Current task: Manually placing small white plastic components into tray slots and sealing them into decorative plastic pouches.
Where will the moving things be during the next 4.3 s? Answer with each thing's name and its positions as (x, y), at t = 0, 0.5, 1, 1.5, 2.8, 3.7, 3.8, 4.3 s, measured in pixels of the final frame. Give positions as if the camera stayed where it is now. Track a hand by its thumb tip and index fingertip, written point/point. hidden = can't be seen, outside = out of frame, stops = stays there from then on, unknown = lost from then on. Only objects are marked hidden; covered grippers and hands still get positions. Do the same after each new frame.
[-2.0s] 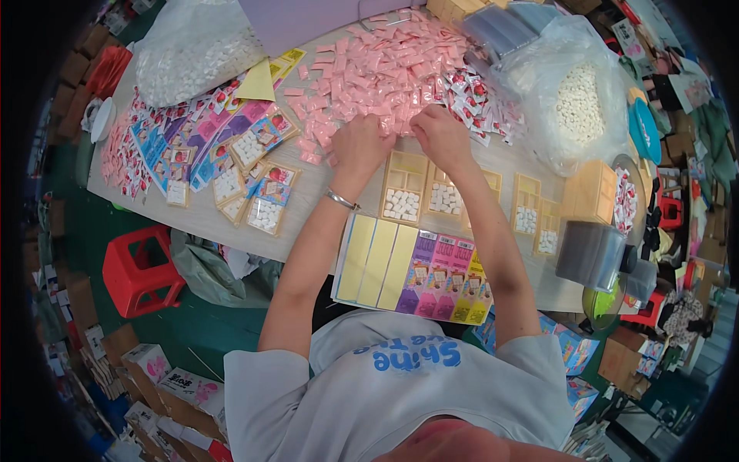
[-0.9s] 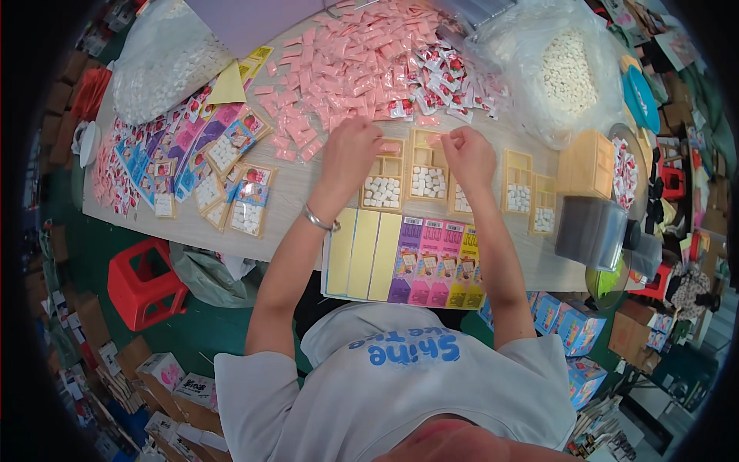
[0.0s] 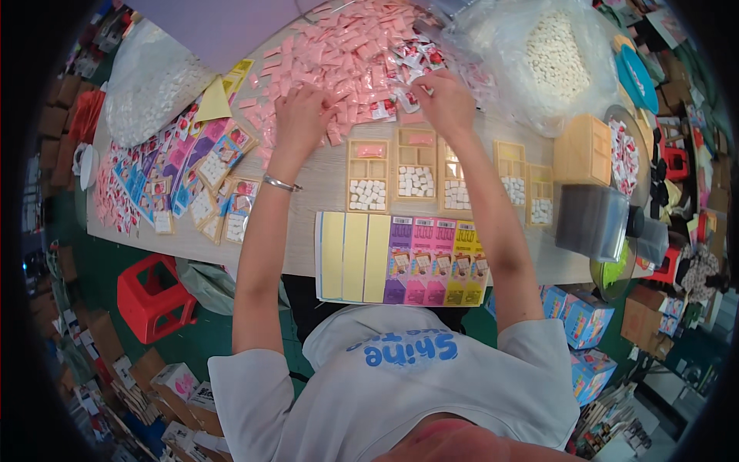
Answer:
pink packet: hidden hidden hidden hidden (437, 91) (539, 172) stops
left hand: (334, 109)/(327, 103) (417, 146)/(413, 144) (428, 155)/(422, 142) (362, 105)/(356, 95) (313, 106)/(296, 85) (218, 461)/(224, 459) outside/(226, 459) outside/(343, 452)
right hand: (419, 86)/(420, 82) (474, 145)/(477, 141) (520, 147)/(519, 148) (444, 114)/(449, 109) (441, 99)/(439, 87) (646, 236)/(652, 231) (645, 185)/(650, 185) (605, 153)/(608, 148)

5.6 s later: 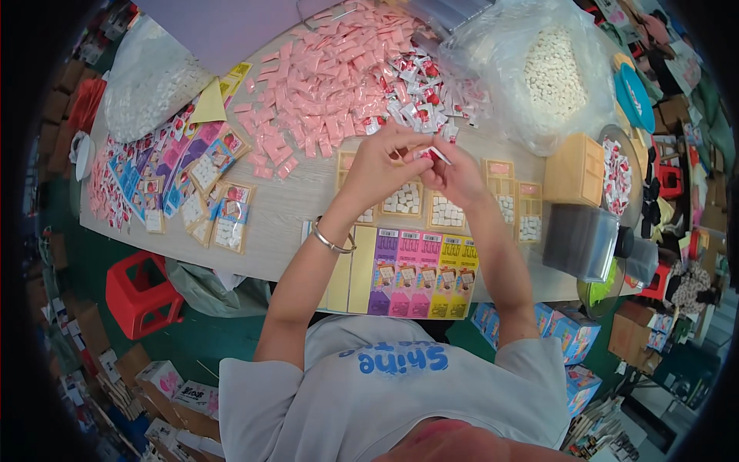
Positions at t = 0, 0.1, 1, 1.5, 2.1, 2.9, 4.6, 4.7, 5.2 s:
strawberry-print sachet: (434, 154) (424, 159) (411, 152) (405, 153) stops
strawberry-print sachet: hidden hidden hidden hidden (468, 138) (445, 170) stops
left hand: (425, 161)/(425, 130) (420, 164)/(424, 147) (416, 186)/(411, 154) (330, 163)/(325, 151) (381, 201)/(367, 160) (423, 189)/(411, 146) (489, 189)/(489, 154) (487, 191)/(489, 156) (495, 200)/(492, 161)
right hand: (438, 133)/(408, 152) (435, 142)/(405, 163) (431, 123)/(442, 118) (386, 161)/(378, 156) (467, 139)/(474, 139) (475, 159)/(462, 149) (504, 156)/(507, 155) (504, 160)/(508, 158) (493, 171)/(500, 167)

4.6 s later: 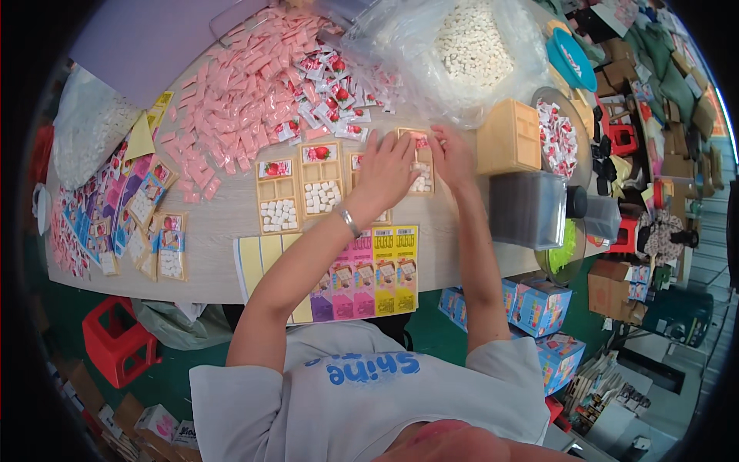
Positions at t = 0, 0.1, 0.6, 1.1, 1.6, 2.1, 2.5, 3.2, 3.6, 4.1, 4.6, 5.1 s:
pink packet: hidden hidden hidden (454, 175) (447, 166) (447, 159) hidden hidden hidden hidden hidden hidden
strawberry-print sachet: (420, 141) (417, 143) (407, 147) stops
strawberry-print sachet: hidden hidden hidden hidden (360, 114) (414, 183) (447, 161) (452, 165) stops
tan compartment tray with white pieces: (468, 192) (468, 192) (468, 192) (461, 191) (448, 186) stops
clear plastic lid: hidden hidden hidden hidden hidden hidden hidden hidden hidden (551, 212) (595, 224) (452, 184)
left hand: (417, 174)/(411, 138) (415, 176)/(411, 140) (424, 183)/(414, 144) (423, 183)/(414, 141) (361, 145)/(362, 120) (393, 183)/(396, 176) (384, 202)/(376, 156) (311, 291)/(299, 257) (296, 293)/(286, 256) unknown
right hand: (428, 138)/(432, 136) (429, 141)/(434, 138) (420, 155)/(426, 149) (456, 203)/(475, 190) (434, 194)/(460, 184) (412, 185)/(403, 182) (454, 160)/(456, 159) (414, 237)/(412, 229) (543, 213)/(545, 209) (541, 209)/(539, 208) (584, 232)/(581, 229) (462, 200)/(457, 203)

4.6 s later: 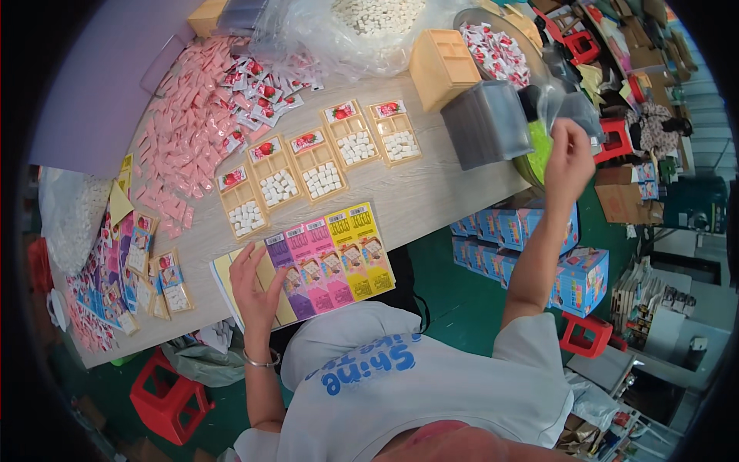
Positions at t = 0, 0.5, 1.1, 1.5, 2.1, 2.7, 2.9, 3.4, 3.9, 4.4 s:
clear plastic lid: (553, 109) (397, 128) stops
clear plastic lid: hidden hidden hidden hidden (506, 111) (352, 129) (344, 126) (353, 126) stops
left hand: (285, 273)/(266, 244) (401, 163)/(393, 150) (391, 154)/(393, 135) (424, 158)/(414, 118) (441, 191)/(432, 150) (347, 148)/(318, 122) (353, 150)/(344, 125) (365, 145)/(351, 116) (383, 150)/(359, 113) (387, 223)/(369, 180)
right hand: (551, 126)/(547, 124) (418, 141)/(415, 146) (405, 139)/(421, 138) (510, 123)/(514, 116) (499, 121)/(498, 125) (371, 133)/(374, 137) (366, 131)/(382, 128) (383, 133)/(390, 134) (495, 125)/(495, 127) (501, 120)/(505, 119)

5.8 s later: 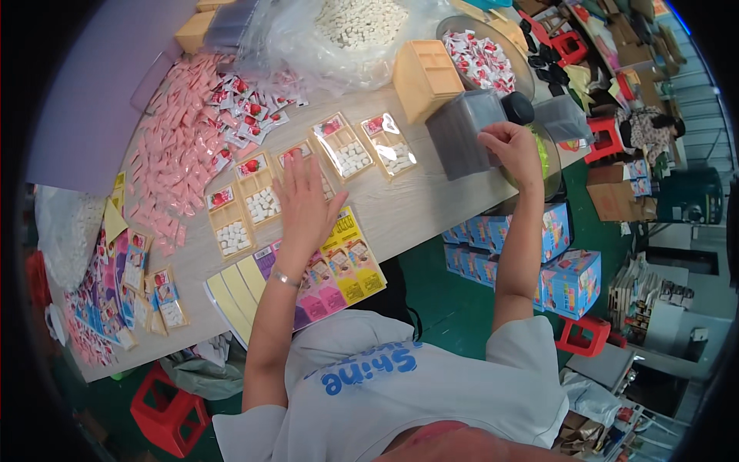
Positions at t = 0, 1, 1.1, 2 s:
clear plastic lid: (486, 121) (297, 180) (273, 189) (268, 175)
left hand: (340, 191)/(313, 156) (293, 218)/(281, 188) (268, 205)/(256, 186) (293, 188)/(272, 161)
right hand: (484, 133)/(487, 131) (327, 188)/(323, 195) (295, 188)/(293, 194) (326, 176)/(331, 167)

